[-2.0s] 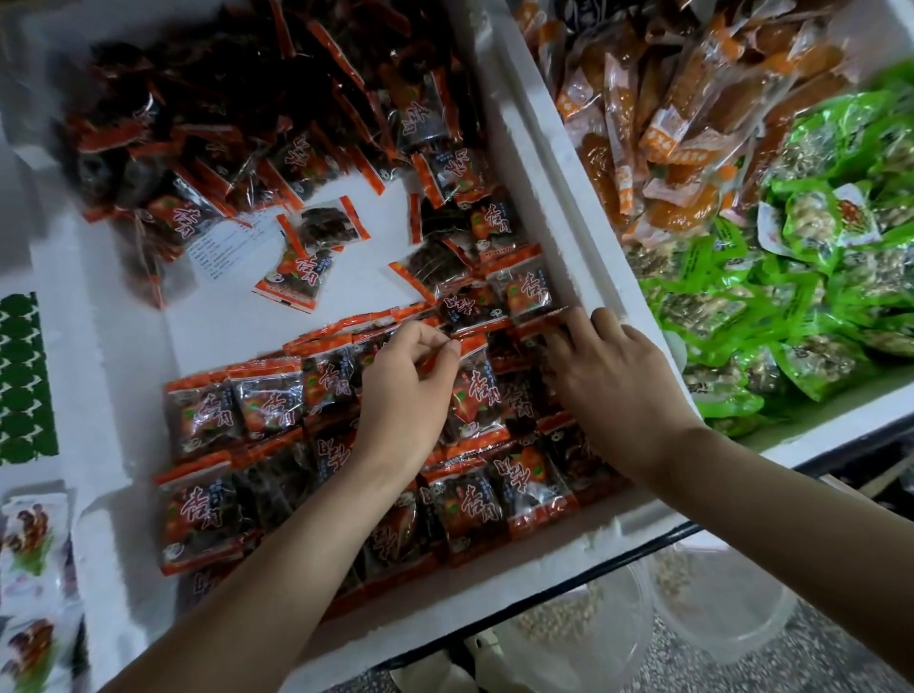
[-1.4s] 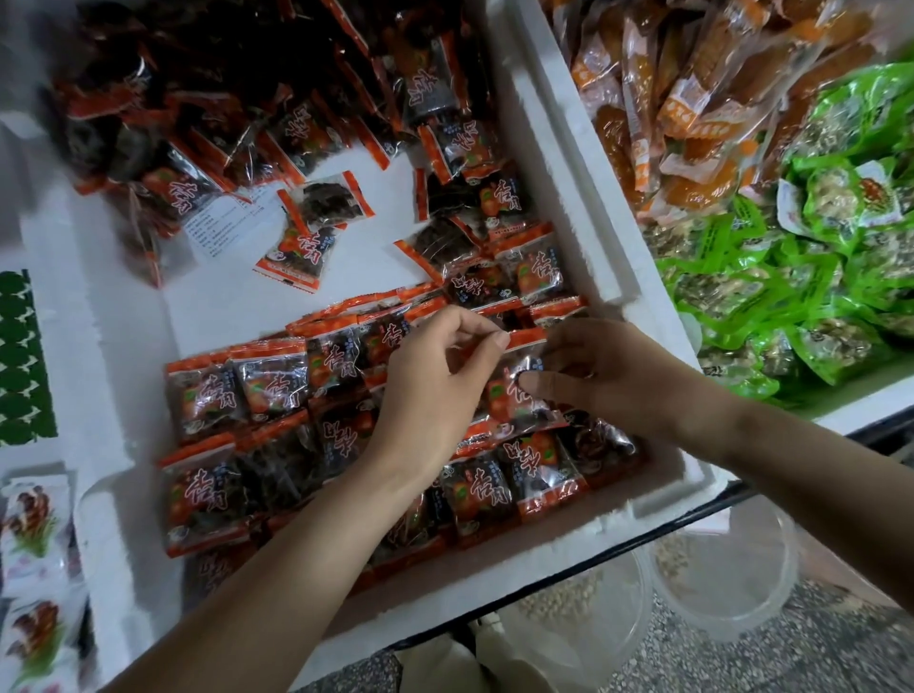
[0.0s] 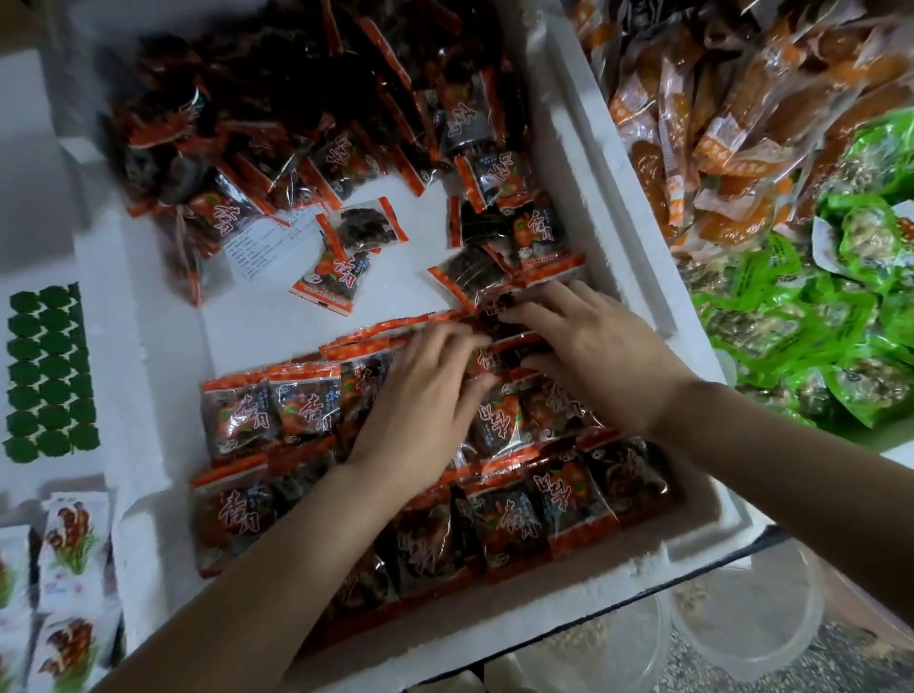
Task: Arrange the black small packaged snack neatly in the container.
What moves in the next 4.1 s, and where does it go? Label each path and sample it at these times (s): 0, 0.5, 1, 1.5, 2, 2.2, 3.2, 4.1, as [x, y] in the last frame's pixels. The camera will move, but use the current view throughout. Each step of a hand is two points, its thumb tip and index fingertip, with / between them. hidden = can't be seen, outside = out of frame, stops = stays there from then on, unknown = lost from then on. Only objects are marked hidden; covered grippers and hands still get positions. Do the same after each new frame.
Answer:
black snack packet with orange edges: [471, 274] [480, 272] [412, 268] [238, 285] [87, 358] [89, 378] [312, 367] [353, 386]
black snack packet with orange edges: [537, 231] [537, 231] [499, 221] [351, 267] [227, 419] [226, 427] hidden hidden
left hand: [497, 370]/[490, 328] [476, 266]/[453, 262] [413, 264]/[400, 245] [237, 294]/[206, 275] [92, 368]/[28, 362] [91, 390]/[32, 384] [277, 411]/[246, 347] [297, 315]/[273, 269]
right hand: [533, 359]/[511, 317] [507, 341]/[517, 342] [499, 250]/[514, 174] [337, 269]/[357, 272] [219, 396]/[236, 364] [227, 405]/[224, 367] [291, 386]/[307, 334] [380, 266]/[362, 206]

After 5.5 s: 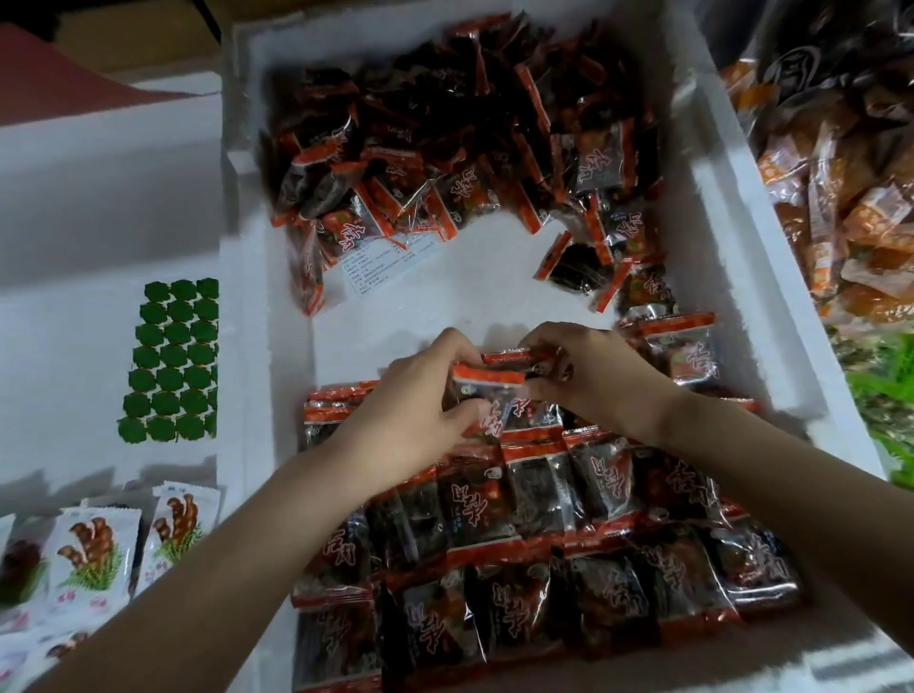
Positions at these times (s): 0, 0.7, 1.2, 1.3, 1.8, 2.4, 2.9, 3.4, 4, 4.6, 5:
black snack packet with orange edges: [483, 404] [476, 424] [481, 414] [481, 414] [481, 414] [481, 414] [481, 414] [481, 414] [481, 414] hidden hidden
black snack packet with orange edges: [580, 269] [580, 269] [580, 269] [580, 269] [561, 289] [511, 270] [582, 371] [601, 377] [593, 383] [585, 388] [585, 388]
black snack packet with orange edges: [628, 229] [628, 229] [620, 233] [621, 232] [580, 261] [569, 253] [621, 369] [640, 376] [643, 383] stops
black snack packet with orange edges: [647, 290] [647, 290] [647, 290] [647, 290] [647, 290] [647, 290] [647, 290] [647, 290] [647, 290] [597, 244] [510, 235]
left hand: [491, 399]/[487, 365] [466, 419]/[452, 370] [541, 300]/[532, 255] [558, 277]/[542, 239] [581, 299]/[552, 280] [522, 283]/[498, 261] [591, 353]/[609, 292] [664, 418]/[606, 338] [631, 390]/[585, 349] [533, 293]/[522, 261] [515, 246]/[518, 246]
right hand: [514, 382]/[513, 358] [525, 387]/[497, 334] [630, 274]/[635, 217] [620, 269]/[634, 203] [586, 280]/[590, 227] [556, 285]/[588, 217] [619, 363]/[638, 311] [633, 406]/[649, 316] [659, 319]/[665, 296] [585, 253]/[588, 222] [585, 179]/[586, 136]

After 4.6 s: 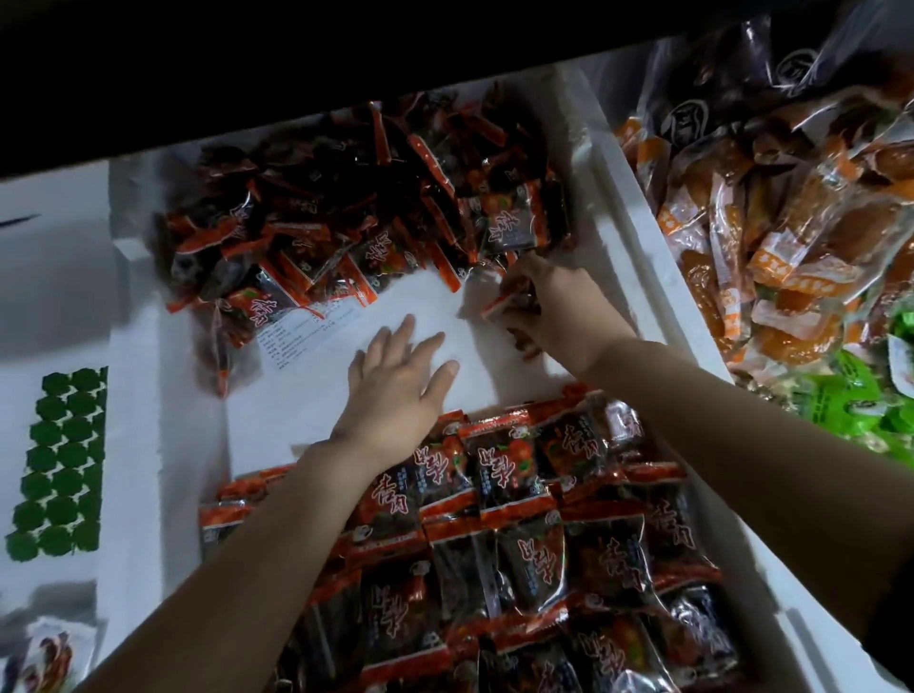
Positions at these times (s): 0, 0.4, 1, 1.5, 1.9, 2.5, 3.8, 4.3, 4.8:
black snack packet with orange edges: [514, 300] [410, 307] [369, 360] [147, 486] [70, 627] outside outside stops
black snack packet with orange edges: [506, 223] [499, 226] [478, 281] [367, 525] outside hidden outside stops
black snack packet with orange edges: [381, 254] [381, 254] [381, 254] [381, 254] [381, 254] [381, 254] [372, 257] [368, 252] [420, 310]
black snack packet with orange edges: hidden hidden hidden hidden hidden hidden hidden [251, 277] [291, 331]
left hand: [451, 358]/[443, 321] [417, 319]/[419, 321] [377, 362]/[379, 363] [161, 496]/[150, 538] [89, 630]/[74, 686] outside/[317, 689] [243, 324]/[169, 238] [250, 280]/[219, 234] [314, 333]/[282, 302]
right hand: [501, 312]/[503, 279] [487, 244]/[484, 201] [474, 303]/[470, 267] [329, 584]/[340, 530] outside outside/[326, 691] [305, 296]/[334, 289] [307, 264]/[314, 268] [414, 320]/[412, 315]

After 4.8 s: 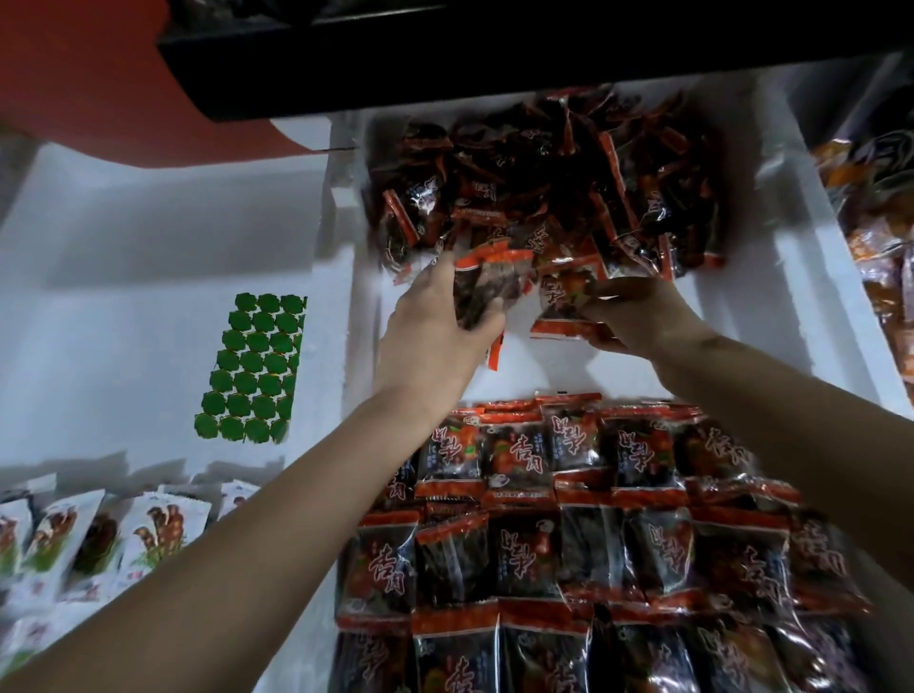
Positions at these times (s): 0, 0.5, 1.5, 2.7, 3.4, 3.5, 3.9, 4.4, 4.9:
black snack packet with orange edges: [568, 297] [634, 379] [623, 670] hidden hidden hidden hidden hidden hidden
black snack packet with orange edges: [488, 286] [558, 348] [540, 468] [683, 629] [713, 671] [699, 665] outside hidden hidden
black snack packet with orange edges: hidden hidden [502, 481] hidden [617, 611] [640, 621] outside outside outside
left hand: [504, 292]/[477, 261] [605, 354]/[557, 345] [559, 487]/[495, 427] [634, 596]/[659, 558] [642, 636]/[581, 552] [652, 639]/[633, 592] outside outside/[843, 664] outside/[740, 628]
right hand: [575, 302]/[570, 298] [645, 392]/[629, 379] [626, 642]/[612, 577] [721, 673]/[712, 574] [726, 655]/[729, 615] [709, 658]/[718, 605] [841, 648]/[728, 649] outside [801, 646]/[803, 621]

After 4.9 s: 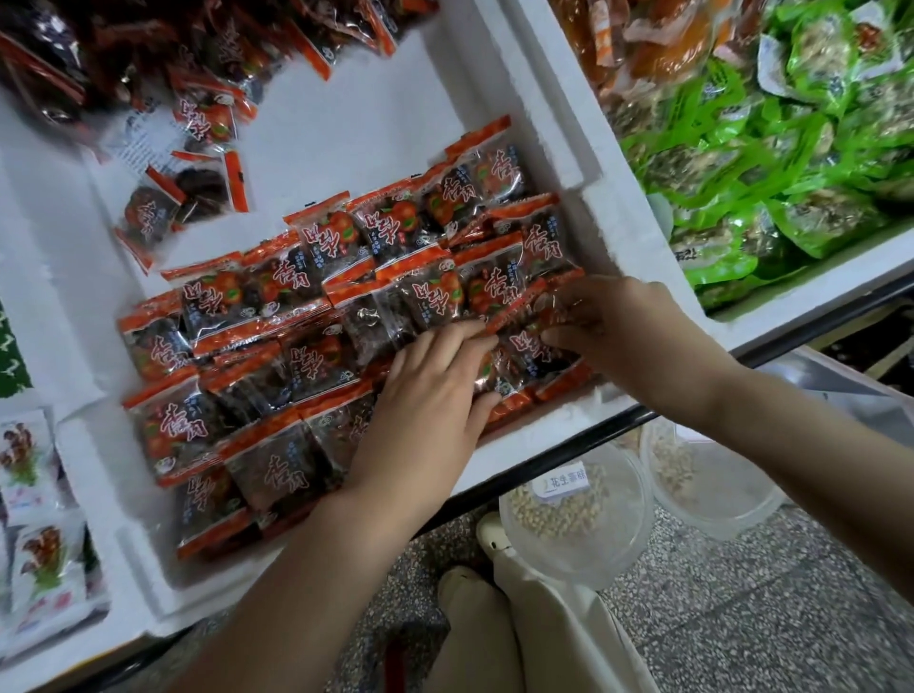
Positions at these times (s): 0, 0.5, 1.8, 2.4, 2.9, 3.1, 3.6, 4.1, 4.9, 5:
black snack packet with orange edges: [540, 343] [531, 353] [456, 389] hidden hidden hidden hidden hidden hidden hidden
black snack packet with orange edges: [149, 216] [149, 216] [149, 216] [166, 194] [114, 182] [195, 200] [332, 265] [442, 301] [472, 344] [493, 362]
black snack packet with orange edges: [210, 187] [210, 187] [210, 187] [210, 190] [241, 131] [250, 152] [399, 265] [576, 229] [583, 330] [584, 334]
left hand: [497, 390]/[497, 335] [482, 397]/[498, 336] [398, 346]/[405, 290] [178, 211]/[159, 181] [108, 133]/[104, 144] [148, 150]/[169, 169] [371, 225]/[355, 214] [485, 265]/[466, 251] [514, 318]/[501, 306] [535, 334]/[524, 319]
right hand: [536, 324]/[543, 308] [525, 339]/[533, 293] [461, 305]/[458, 278] [226, 209]/[171, 138] [232, 142]/[251, 87] [260, 132]/[259, 173] [374, 235]/[365, 264] [580, 208]/[583, 190] [621, 318]/[538, 266] [623, 317]/[529, 272]

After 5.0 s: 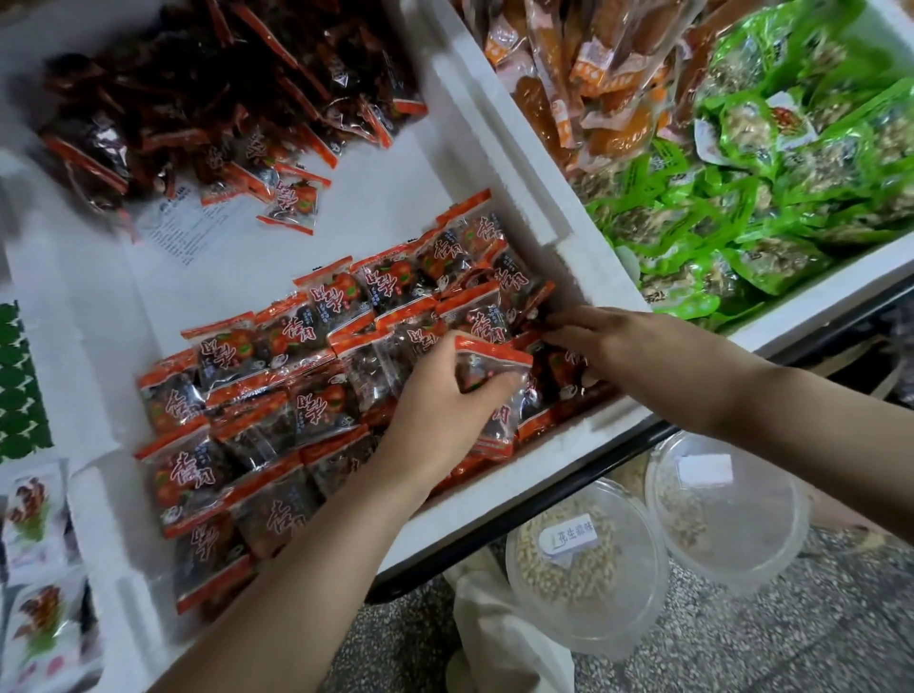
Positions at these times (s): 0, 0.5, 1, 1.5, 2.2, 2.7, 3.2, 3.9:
black snack packet with orange edges: [486, 396] [473, 376] [424, 369] [211, 414] [157, 475] [161, 483] hidden hidden
black snack packet with orange edges: [568, 369] [559, 356] [550, 365] [542, 372] [542, 372] hidden hidden hidden
black snack packet with orange edges: hidden hidden hidden hidden hidden [157, 165] [232, 148] [268, 163]
left hand: [522, 368]/[511, 356] [476, 326]/[450, 311] [412, 344]/[413, 326] [193, 530]/[205, 492] [153, 548]/[185, 504] [158, 340]/[175, 328] [276, 168]/[240, 126] [302, 180]/[279, 173]
right hand: [602, 351]/[514, 315] [524, 350]/[510, 302] [429, 357]/[455, 361] [208, 387]/[238, 373] [164, 458]/[162, 402] [286, 260]/[269, 222] [297, 166]/[306, 152] [349, 149]/[363, 86]

